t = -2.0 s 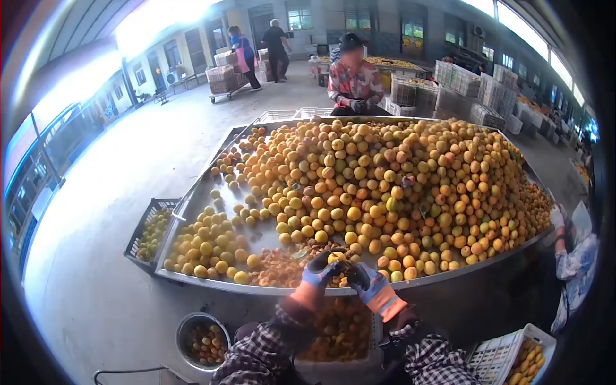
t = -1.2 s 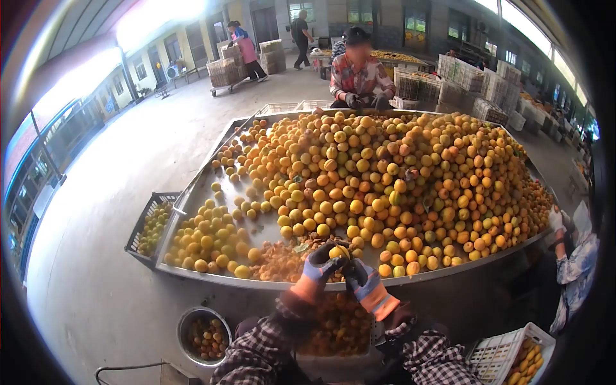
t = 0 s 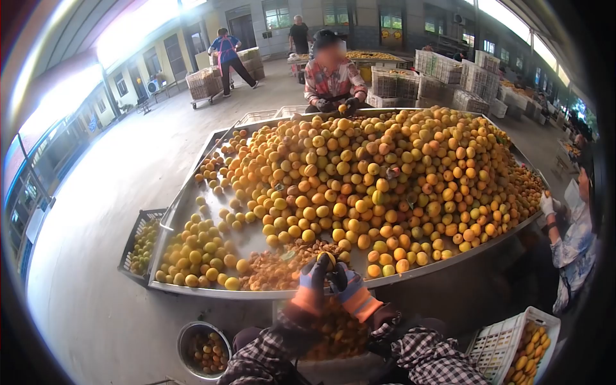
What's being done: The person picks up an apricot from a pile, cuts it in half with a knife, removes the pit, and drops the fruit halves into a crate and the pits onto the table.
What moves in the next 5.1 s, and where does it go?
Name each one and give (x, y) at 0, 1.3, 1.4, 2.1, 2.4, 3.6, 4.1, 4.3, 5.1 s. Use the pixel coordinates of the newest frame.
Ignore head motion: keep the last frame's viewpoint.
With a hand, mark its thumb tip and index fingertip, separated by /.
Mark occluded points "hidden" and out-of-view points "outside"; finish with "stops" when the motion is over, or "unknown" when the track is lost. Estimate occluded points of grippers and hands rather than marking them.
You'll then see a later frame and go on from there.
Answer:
curved pitting knife: hidden (342, 259) (347, 259) (402, 237) (400, 238) (379, 249) (398, 223) (394, 225) (374, 246)
yellow apricot: (326, 259) (341, 256) (343, 255) (347, 278) (350, 281) (349, 278) hidden hidden hidden
orange apricot: (344, 257) (344, 257) (344, 257) (344, 257) (344, 257) (344, 257) (344, 257) (344, 257) (364, 262)
left hand: (324, 258)/(336, 262) (329, 266)/(332, 253) (333, 266)/(337, 252) (355, 283)/(356, 269) (360, 284)/(360, 271) (350, 282)/(353, 270) (321, 262)/(312, 257) (321, 259)/(311, 257) (340, 280)/(346, 268)
right hand: (328, 278)/(329, 267) (336, 273)/(338, 248) (339, 268)/(340, 246) (390, 235)/(382, 232) (388, 236)/(378, 232) (373, 239)/(367, 243) (388, 223)/(384, 221) (380, 230)/(380, 226) (360, 263)/(370, 246)

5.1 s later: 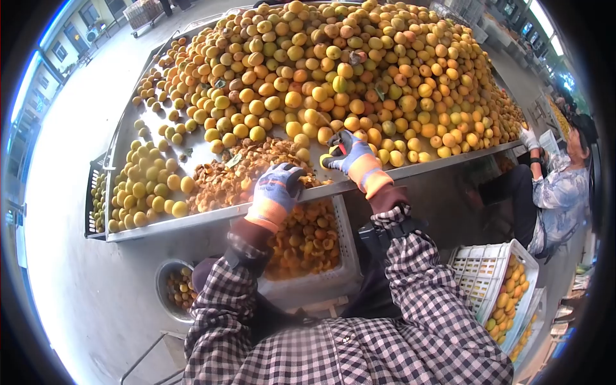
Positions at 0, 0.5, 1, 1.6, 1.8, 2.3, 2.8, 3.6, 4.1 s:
curved pitting knife: (339, 141) (318, 146) (296, 168) (294, 166) (293, 169) (289, 166) (290, 163) (286, 168) hidden
orange apricot: (327, 161) (284, 156) (280, 164) (280, 163) (277, 164) (268, 159) (277, 157) stops
left hand: (300, 186)/(306, 170) (296, 165)/(289, 152) (287, 174)/(283, 160) (285, 171)/(285, 158) (285, 174)/(282, 152) (277, 165)/(277, 144) (280, 160)/(280, 146) (271, 155)/(287, 162) (281, 159)/(286, 163)
right hand: (323, 163)/(333, 141) (312, 161)/(311, 152) (309, 182)/(303, 172) (293, 184)/(290, 173) (293, 182)/(292, 171) (288, 185)/(284, 172) (288, 186)/(290, 166) (282, 181)/(287, 167) (291, 185)/(293, 151)

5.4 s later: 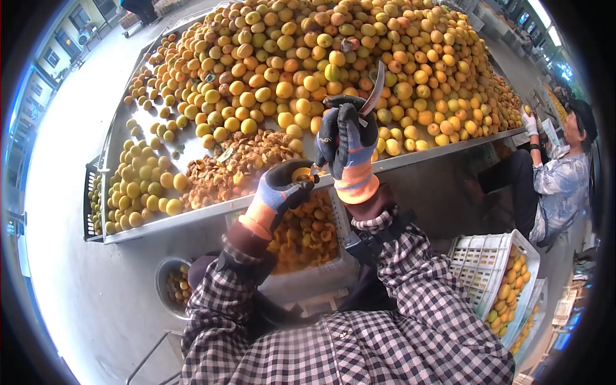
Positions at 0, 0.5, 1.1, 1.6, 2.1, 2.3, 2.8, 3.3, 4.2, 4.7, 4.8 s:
curved pitting knife: (367, 109) (340, 111) (326, 120) (344, 110) (320, 123) (315, 124) (303, 125) (287, 131) (280, 155) stops
greenish-yellow apricot: (295, 146) (295, 146) (295, 146) (295, 146) (295, 146) (295, 146) (287, 146) (255, 152) stops
left hand: (309, 182)/(312, 166) (309, 184)/(306, 164) (305, 186)/(306, 168) (302, 176)/(302, 165) (278, 167)/(269, 154) (303, 196)/(301, 184) (294, 189)/(290, 173) (263, 153)/(263, 142) (270, 165)/(266, 140) (266, 169)/(266, 147) (260, 162)/(264, 144)
right hand: (350, 104)/(331, 102) (317, 113)/(306, 112) (302, 125)/(295, 120) (329, 109)/(318, 113) (304, 128)/(313, 120) (297, 148)/(304, 132) (294, 153)/(295, 132) (272, 158)/(275, 135) (286, 170)/(285, 162) (279, 174)/(274, 165) (279, 172)/(275, 161)

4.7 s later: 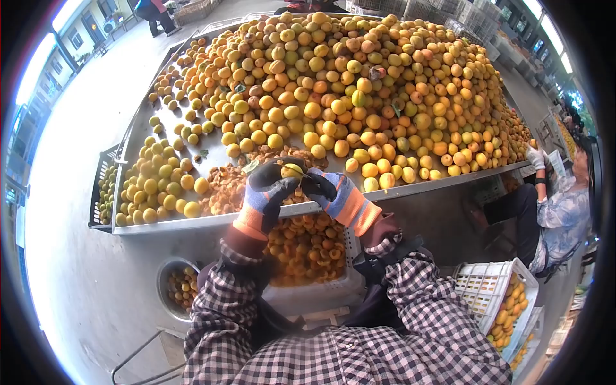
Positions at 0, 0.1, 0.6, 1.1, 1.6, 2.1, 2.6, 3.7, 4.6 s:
curved pitting knife: (306, 175) (307, 173) (306, 174) (306, 172) hidden hidden hidden (307, 177) (335, 148)
left hand: (298, 184)/(298, 164) (294, 177)/(296, 161) (293, 169)/(307, 159) (292, 168)/(305, 161) (289, 165)/(304, 165) (286, 166)/(298, 167) (305, 172)/(300, 158) (294, 182)/(289, 150) (300, 183)/(295, 158)
right hand: (307, 191)/(303, 181) (308, 189)/(304, 177) (299, 192)/(296, 180) (299, 190)/(300, 175) (295, 188)/(298, 173) (296, 192)/(303, 167) (296, 186)/(300, 159) (298, 190)/(298, 166) (321, 167)/(321, 155)

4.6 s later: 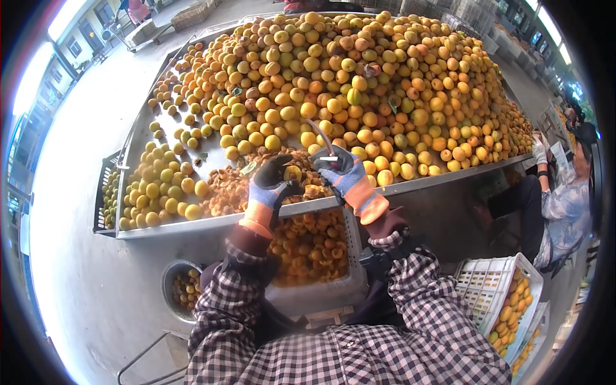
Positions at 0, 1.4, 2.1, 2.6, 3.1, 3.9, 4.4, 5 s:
curved pitting knife: (329, 147) (316, 150) (358, 145) (338, 143) (314, 140) (303, 165) stops
greenish-yellow apricot: (293, 174) (160, 289) hidden hidden hidden hidden hidden hidden
yellow apricot: (315, 150) (315, 150) (315, 150) (314, 149) (295, 156) (289, 162) (287, 164) (291, 161)
left hand: (296, 183)/(291, 158) (150, 289)/(153, 286) (235, 168)/(246, 159) (282, 159)/(288, 153) (286, 164)/(286, 154) (291, 170)/(287, 151) (292, 172)/(288, 153) (287, 165)/(295, 157)
right hand: (316, 166)/(316, 154) (305, 170)/(300, 157) (345, 151)/(349, 144) (316, 153)/(320, 139) (299, 167)/(297, 144) (309, 182)/(306, 167) (302, 187)/(297, 175) (296, 188)/(295, 172)

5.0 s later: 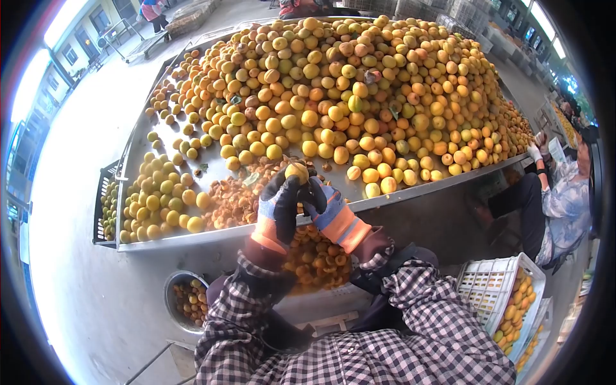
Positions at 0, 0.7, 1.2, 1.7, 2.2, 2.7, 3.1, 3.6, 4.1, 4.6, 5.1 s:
curved pitting knife: (306, 180) (307, 178) (313, 180) (313, 183) (322, 183) (395, 143) (384, 146) (375, 134) (371, 130) (364, 132) (366, 145)
yellow apricot: (296, 173) (296, 171) (304, 175) (304, 177) (293, 177) (327, 199) (325, 199) (320, 195) (319, 193) (316, 195) hidden
left hand: (293, 178)/(301, 169) (294, 173)/(299, 168) (304, 180)/(304, 168) (305, 181)/(305, 172) (301, 185)/(302, 166) (335, 204)/(334, 185) (333, 207)/(332, 190) (327, 204)/(326, 186) (327, 201)/(326, 186) (326, 199)/(325, 189) (328, 195)/(324, 184)
right hand: (302, 201)/(300, 185) (302, 199)/(306, 184) (312, 195)/(320, 166) (307, 195)/(306, 161) (332, 208)/(315, 185) (375, 139)/(362, 133) (359, 150)/(346, 140) (359, 136)/(346, 132) (363, 130)/(345, 131) (348, 135)/(339, 134) (357, 139)/(347, 142)

